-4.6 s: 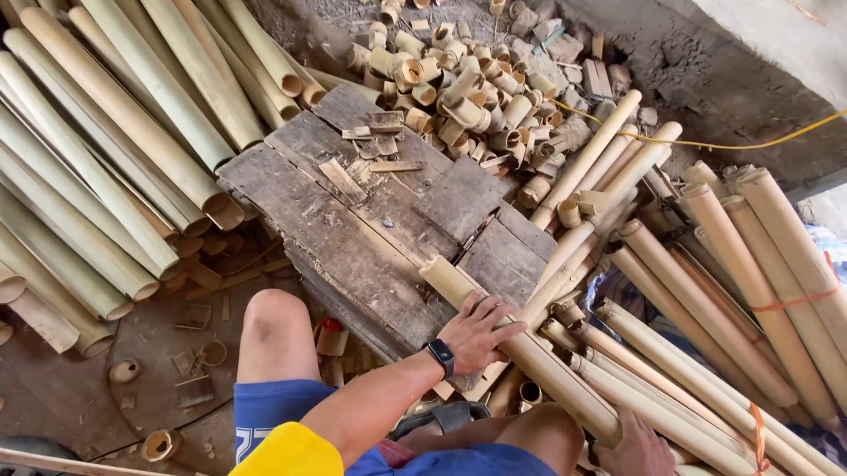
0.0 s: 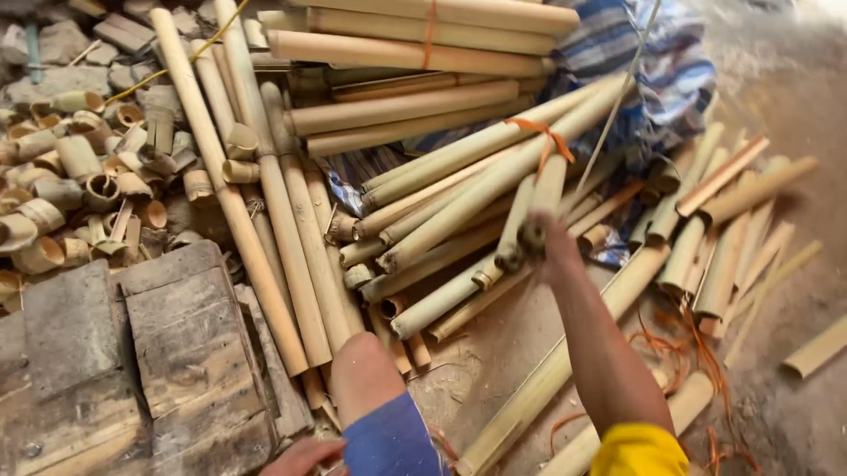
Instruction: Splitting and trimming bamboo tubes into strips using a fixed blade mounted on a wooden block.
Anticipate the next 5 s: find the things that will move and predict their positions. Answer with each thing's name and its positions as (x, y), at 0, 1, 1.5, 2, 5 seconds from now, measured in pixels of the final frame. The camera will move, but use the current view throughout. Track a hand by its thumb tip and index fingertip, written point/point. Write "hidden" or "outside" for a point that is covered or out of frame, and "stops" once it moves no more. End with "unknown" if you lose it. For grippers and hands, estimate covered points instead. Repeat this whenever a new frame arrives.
greenish split bamboo tube: (547, 193) (454, 275) (318, 459) (321, 455) (328, 394)
thin bamboo measuring strip: (619, 99) (516, 417) outside (344, 446) hidden
left hand: (347, 464)/(349, 436) (412, 341)/(401, 307) unknown
right hand: (533, 219)/(528, 227) (605, 315)/(581, 310) (418, 425)/(409, 412) (374, 420)/(361, 414) unknown

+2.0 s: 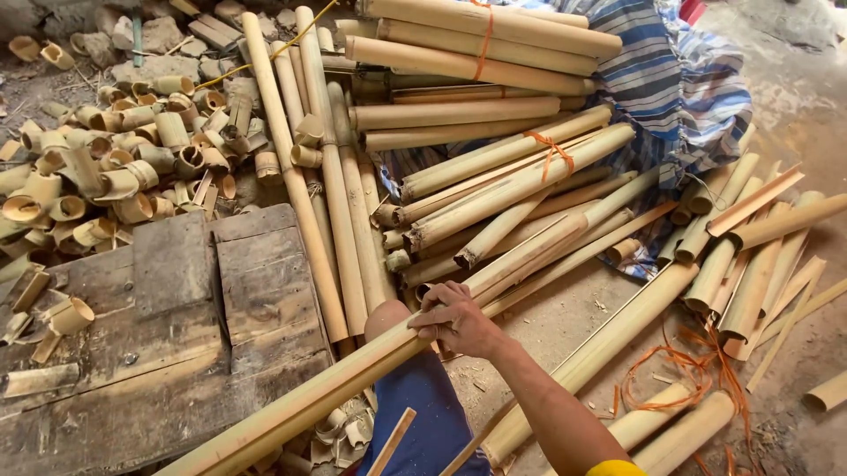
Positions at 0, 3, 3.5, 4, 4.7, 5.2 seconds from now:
greenish split bamboo tube: (377, 360) (381, 314) (382, 160) (218, 391) (268, 377) (258, 391)
thin bamboo measuring strip: (397, 354) hidden hidden (286, 311) (259, 364) (283, 374)

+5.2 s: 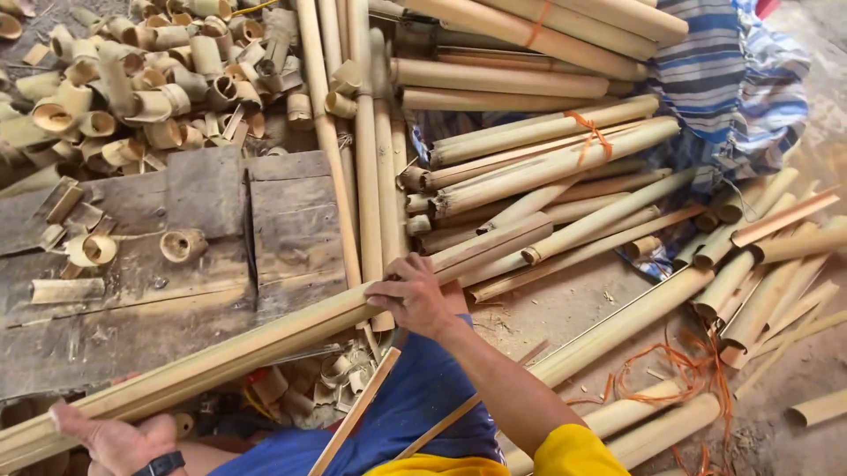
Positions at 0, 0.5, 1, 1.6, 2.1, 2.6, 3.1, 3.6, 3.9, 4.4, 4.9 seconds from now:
greenish split bamboo tube: (278, 340) (335, 306) (397, 274) (401, 263) (399, 258) (391, 247) (400, 250) (397, 246) (387, 239) (386, 247) (391, 244)
thin bamboo measuring strip: (311, 324) (352, 289) (387, 261) hidden hidden hidden hidden hidden hidden hidden hidden
left hand: (49, 417)/(82, 399) (154, 350)/(173, 337) (346, 307)/(331, 280) (349, 298)/(340, 259) (344, 293)/(326, 248) (345, 285)/(318, 253) (347, 283)/(325, 252) (332, 282)/(321, 252) (337, 282)/(310, 245) (346, 281)/(310, 243) (336, 278)/(318, 248)
right hand: (370, 303)/(368, 293) (392, 302)/(370, 267) (457, 282)/(453, 245) (470, 274)/(463, 226) (477, 261)/(482, 216) (468, 257)/(485, 207) (471, 262)/(490, 220) (474, 252)/(503, 227) (465, 247)/(488, 207) (459, 242)/(484, 220) (464, 235)/(491, 219)

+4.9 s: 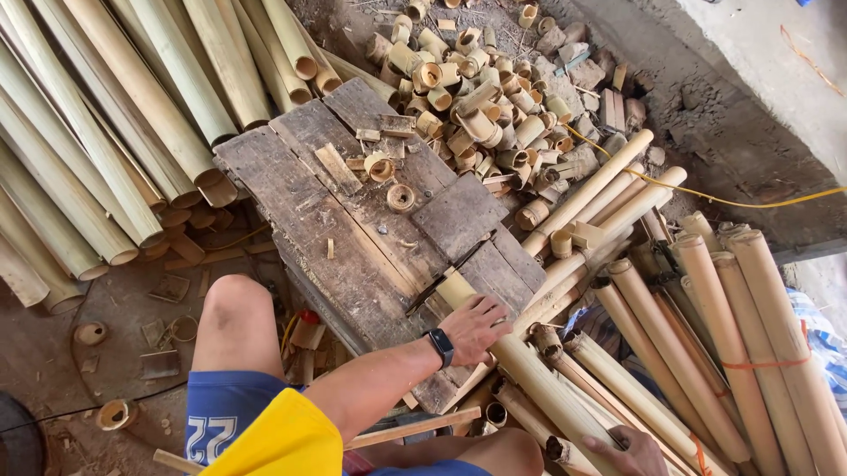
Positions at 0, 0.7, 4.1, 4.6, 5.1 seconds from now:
thin bamboo measuring strip: hidden hidden outside (618, 434) outside
right hand: (584, 438)/(606, 449) (597, 415)/(605, 424) outside (573, 463)/outside outside

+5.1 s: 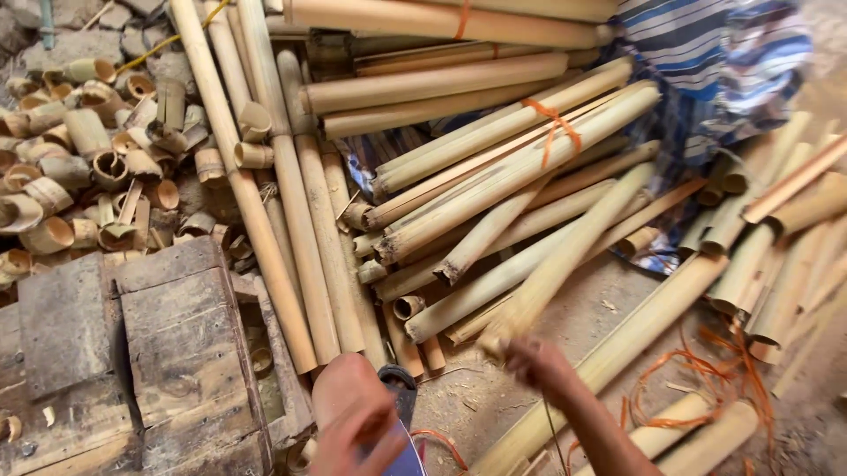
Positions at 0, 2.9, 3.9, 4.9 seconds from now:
slim pale bamboo tube: (566, 260) (583, 383) stops
tan split bamboo tube: (495, 225) (568, 418) (330, 404) (336, 393)
thin bamboo measuring strip: (553, 434) hidden outside outside
left hand: (420, 410)/(411, 376) outside outside outside

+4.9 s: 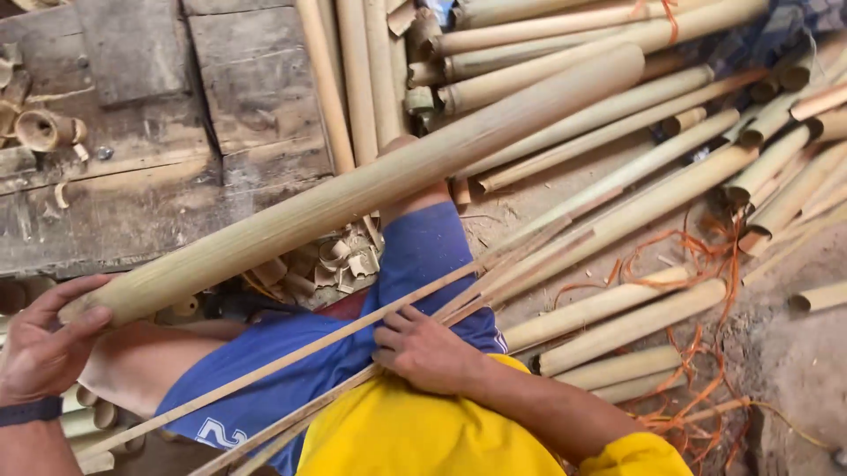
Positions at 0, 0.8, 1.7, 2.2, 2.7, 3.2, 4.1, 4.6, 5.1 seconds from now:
tan split bamboo tube: (364, 188) (372, 208) (389, 200) (389, 176) outside (390, 185) (375, 150) (383, 153) (386, 150)
thin bamboo measuring strip: (384, 364) (335, 409) hidden hidden hidden hidden hidden hidden hidden
long flat bamboo strip: (298, 356) (320, 349) (357, 193) (366, 165) hidden hidden hidden hidden hidden
left hand: (106, 311)/(106, 283) (114, 322)/(113, 295) (143, 295)/(146, 280) (302, 234)/(277, 178) (493, 186)/(467, 74) (315, 219)/(312, 186) (307, 174)/(301, 143) (343, 195)/(318, 152) (343, 191)/(326, 155)
right hand: (390, 366)/(387, 357) (428, 315)/(428, 304) (404, 208)/(383, 160) (453, 163)/(416, 110) (449, 11)/outside (489, 171)/(476, 134) (461, 167)/(481, 110) (498, 157)/(497, 93) (494, 155)/(510, 95)

